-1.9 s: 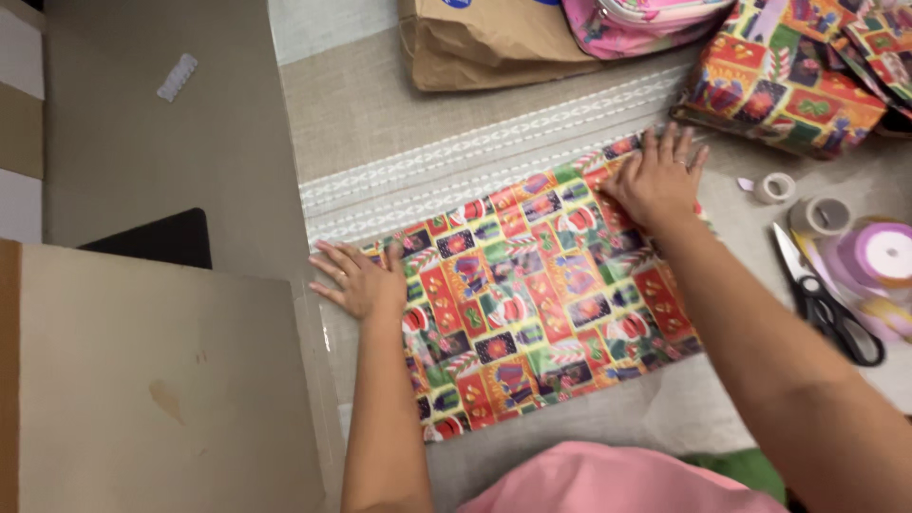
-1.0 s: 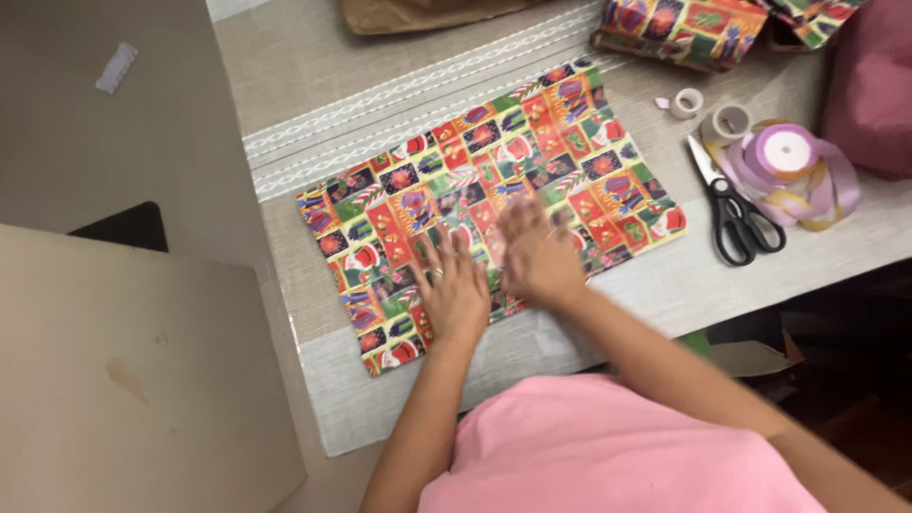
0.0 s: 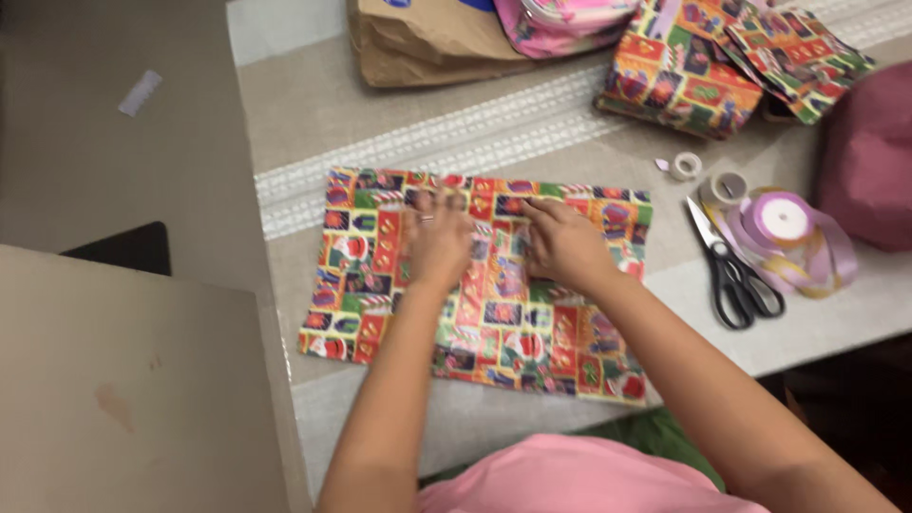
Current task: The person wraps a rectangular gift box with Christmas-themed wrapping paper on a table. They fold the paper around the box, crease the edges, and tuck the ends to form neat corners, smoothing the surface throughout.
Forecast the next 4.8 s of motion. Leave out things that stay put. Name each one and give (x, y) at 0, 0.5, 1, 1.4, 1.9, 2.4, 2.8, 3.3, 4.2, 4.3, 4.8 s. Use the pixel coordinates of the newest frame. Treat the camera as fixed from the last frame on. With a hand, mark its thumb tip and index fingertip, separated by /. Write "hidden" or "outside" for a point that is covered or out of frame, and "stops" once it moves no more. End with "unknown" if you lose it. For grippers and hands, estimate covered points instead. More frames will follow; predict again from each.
folded Christmas wrapping paper sheet: (482, 281) (483, 277) (475, 274) (471, 258) (469, 218) (503, 227) (501, 230) (499, 226) (491, 199) (493, 205) (490, 194)
left hand: (464, 231)/(458, 205) (453, 213)/(454, 194) (389, 173)/(355, 154) (390, 177)/(349, 158) (460, 342)/(480, 319) (450, 375)/(454, 329) (438, 384)/(462, 346) (435, 356)/(443, 342) (421, 306)/(414, 318) (421, 307)/(413, 318) (560, 308)/(555, 265)
right hand: (531, 239)/(526, 203) (492, 210)/(486, 172) (601, 205)/(607, 165) (605, 213)/(627, 173) (607, 235)/(614, 188) (667, 308)/(590, 265) (662, 295)/(596, 264) (658, 321)/(604, 271) (601, 266)/(617, 260) (597, 267)/(618, 256) (592, 256)/(611, 251)

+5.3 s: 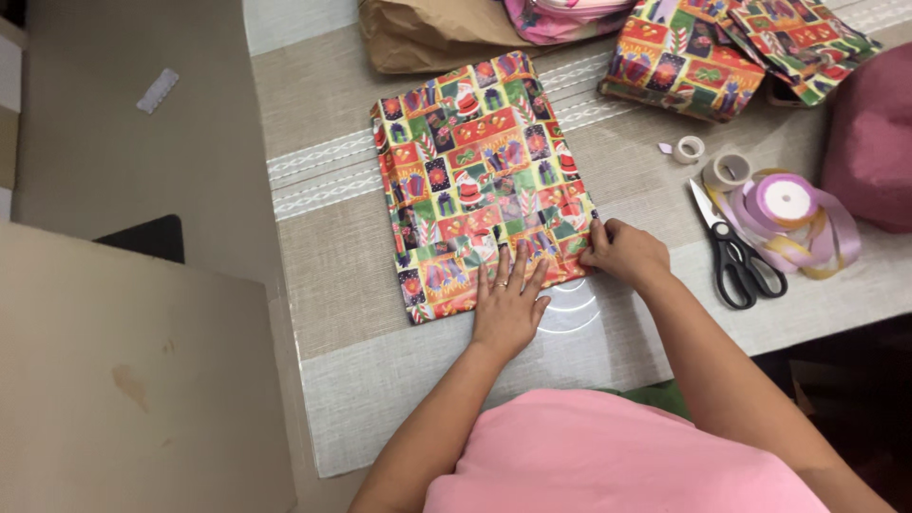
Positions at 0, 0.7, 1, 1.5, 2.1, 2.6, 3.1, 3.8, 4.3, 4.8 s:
folded Christmas wrapping paper sheet: (482, 185) (487, 183) (496, 180) (490, 193) (488, 183) (495, 193) stops
left hand: (549, 298)/(545, 259) (545, 296)/(540, 258) (509, 294)/(508, 262) (458, 304)/(426, 266) (458, 308)/(452, 276) (434, 324)/(399, 281) (419, 318)/(415, 309) (455, 305)/(447, 273) (487, 302)/(477, 274) (546, 290)/(528, 314)
right hand: (582, 242)/(602, 241) (543, 252)/(543, 215) (545, 273)/(544, 228) (562, 269)/(557, 231) (484, 298)/(471, 254) (576, 281)/(588, 232) (610, 250)/(621, 212) (605, 260)/(609, 245) (611, 262)/(615, 240) (623, 279)/(616, 228)

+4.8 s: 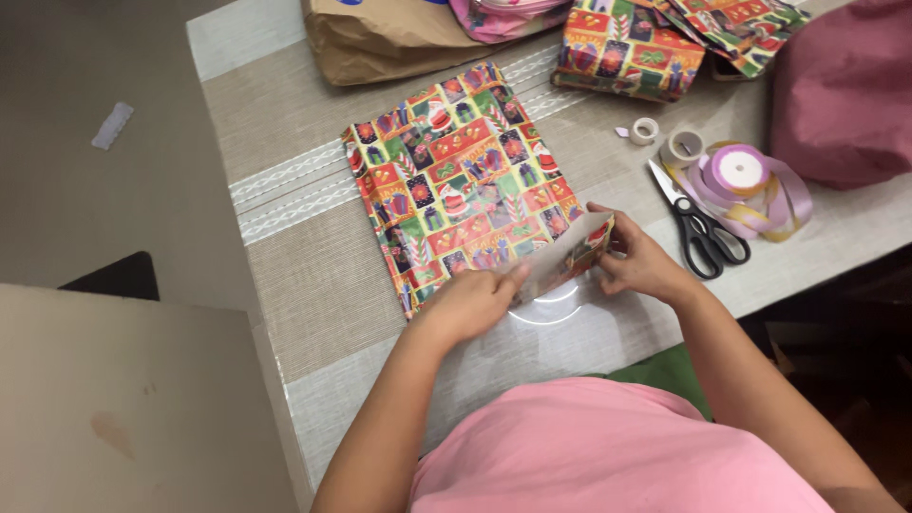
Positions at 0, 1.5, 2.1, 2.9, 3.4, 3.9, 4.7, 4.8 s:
left hand: (527, 280)/(512, 305) (578, 269)/(580, 263) (577, 304)/(591, 293) (603, 347)/(599, 311) (580, 248)/(565, 258) (553, 240)/(563, 256) (542, 242)/(552, 252) (544, 241)/(547, 248)
right hand: (600, 260)/(587, 210) (598, 284)/(602, 220) (607, 278)/(587, 231) (612, 284)/(587, 238) (593, 315)/(583, 235) (585, 334)/(558, 302) (608, 280)/(589, 236) (601, 280)/(586, 232)

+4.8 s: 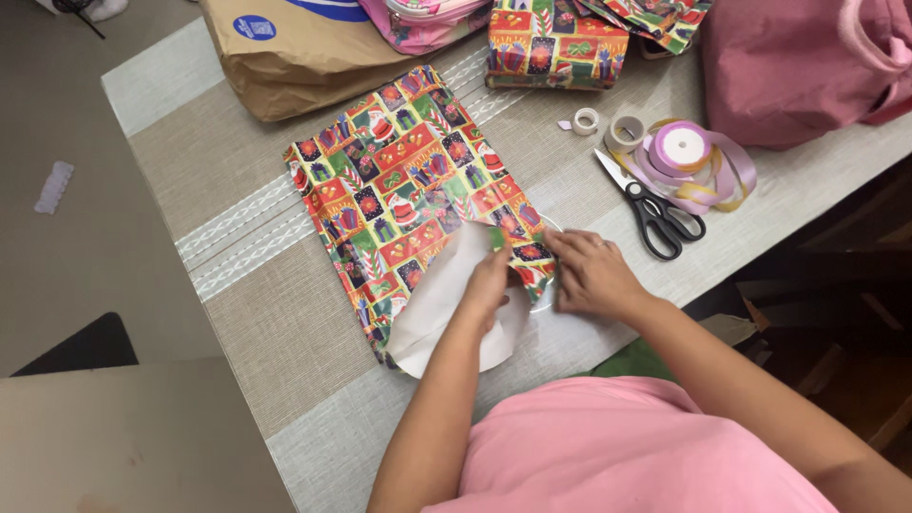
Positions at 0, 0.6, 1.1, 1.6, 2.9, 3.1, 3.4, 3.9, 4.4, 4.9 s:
left hand: (506, 245)/(512, 250) (547, 334)/(524, 340) (503, 278)/(498, 264) (495, 280)/(492, 248) (384, 345)/(370, 317) (388, 344)/(370, 316) (409, 353)/(380, 317) (432, 361)/(384, 311) (431, 361)/(378, 305) (472, 376)/(413, 305)
right hand: (566, 276)/(544, 231) (551, 283)/(527, 242) (554, 292)/(526, 253) (557, 288)/(523, 245) (439, 324)/(419, 320) (425, 317)/(414, 313) (426, 315)/(414, 315) (430, 374)/(413, 344) (441, 354)/(453, 367) (434, 321)/(420, 300)

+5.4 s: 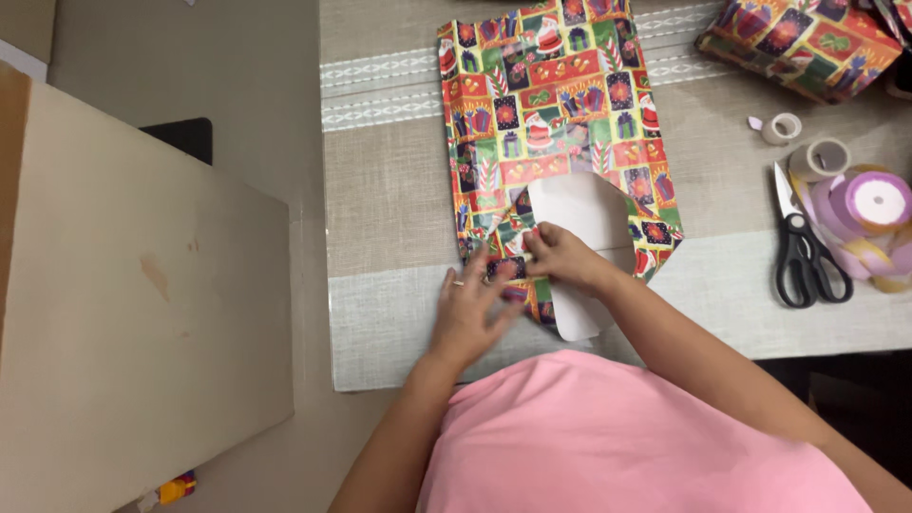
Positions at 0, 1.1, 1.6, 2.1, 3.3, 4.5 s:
left hand: (520, 305)/(510, 265) (488, 275)/(488, 255) (514, 303)/(523, 270) (516, 304)/(521, 272) (560, 277)/(545, 228) (550, 262)/(541, 217)
right hand: (518, 244)/(524, 248) (510, 262)/(532, 256) (518, 218)/(524, 219) (523, 210)/(539, 218) (633, 261)/(624, 211) (601, 252)/(592, 208)

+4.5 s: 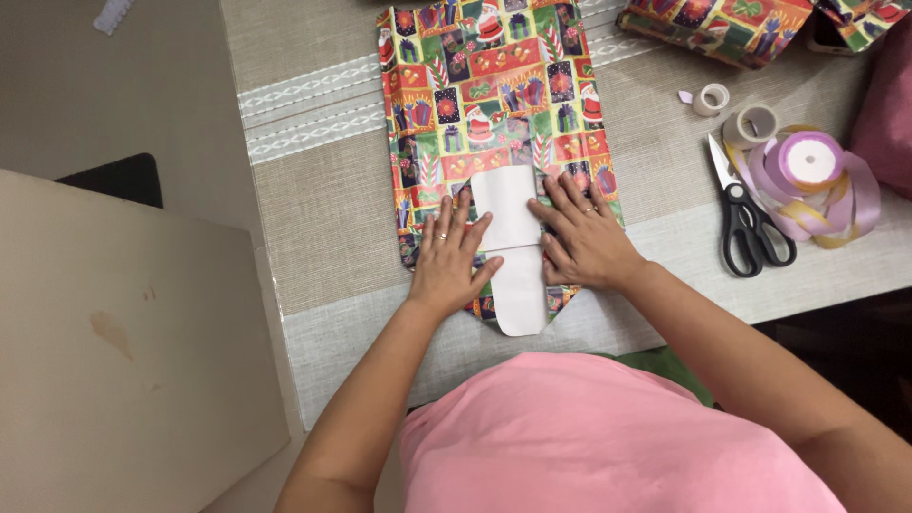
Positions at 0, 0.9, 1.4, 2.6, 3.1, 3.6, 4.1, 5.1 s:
left hand: (502, 260)/(488, 216) (491, 264)/(490, 222) (489, 327)/(487, 222) (487, 239)/(485, 202) (490, 237)/(490, 198) (435, 208)/(434, 184) (478, 230)/(477, 188) (470, 231)/(471, 215)
right hand: (551, 244)/(536, 201) (556, 259)/(536, 212) (550, 269)/(535, 213) (540, 252)/(523, 204) (545, 251)/(528, 204) (639, 171)/(610, 164) (541, 230)/(528, 189) (545, 227)/(537, 205)

